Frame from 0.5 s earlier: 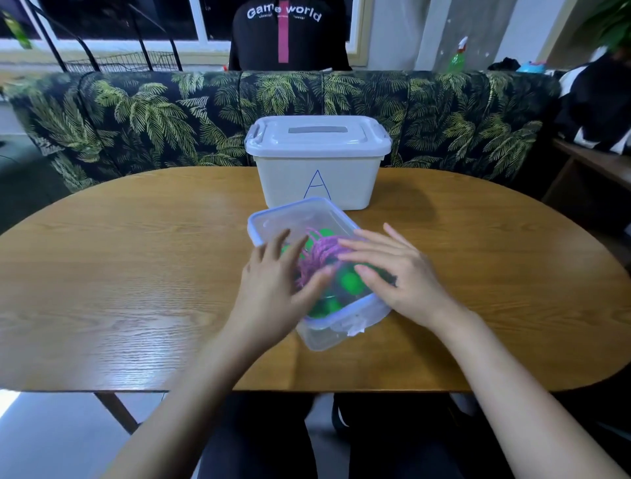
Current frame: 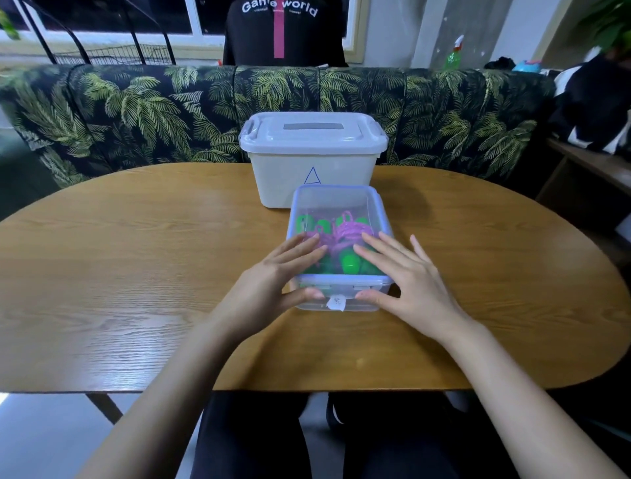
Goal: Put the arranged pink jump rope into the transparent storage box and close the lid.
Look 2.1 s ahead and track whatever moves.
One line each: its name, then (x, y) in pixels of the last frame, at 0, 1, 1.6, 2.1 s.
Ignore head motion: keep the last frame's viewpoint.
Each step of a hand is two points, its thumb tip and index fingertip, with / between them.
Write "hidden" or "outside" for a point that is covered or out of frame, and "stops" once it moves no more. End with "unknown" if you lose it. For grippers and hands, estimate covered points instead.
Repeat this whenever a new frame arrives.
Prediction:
left hand: (325, 287)/(325, 242) (293, 269)/(291, 238) (292, 269)/(291, 228) (296, 263)/(291, 233)
right hand: (355, 290)/(355, 239) (377, 266)/(377, 233) (368, 269)/(367, 230) (367, 268)/(368, 234)

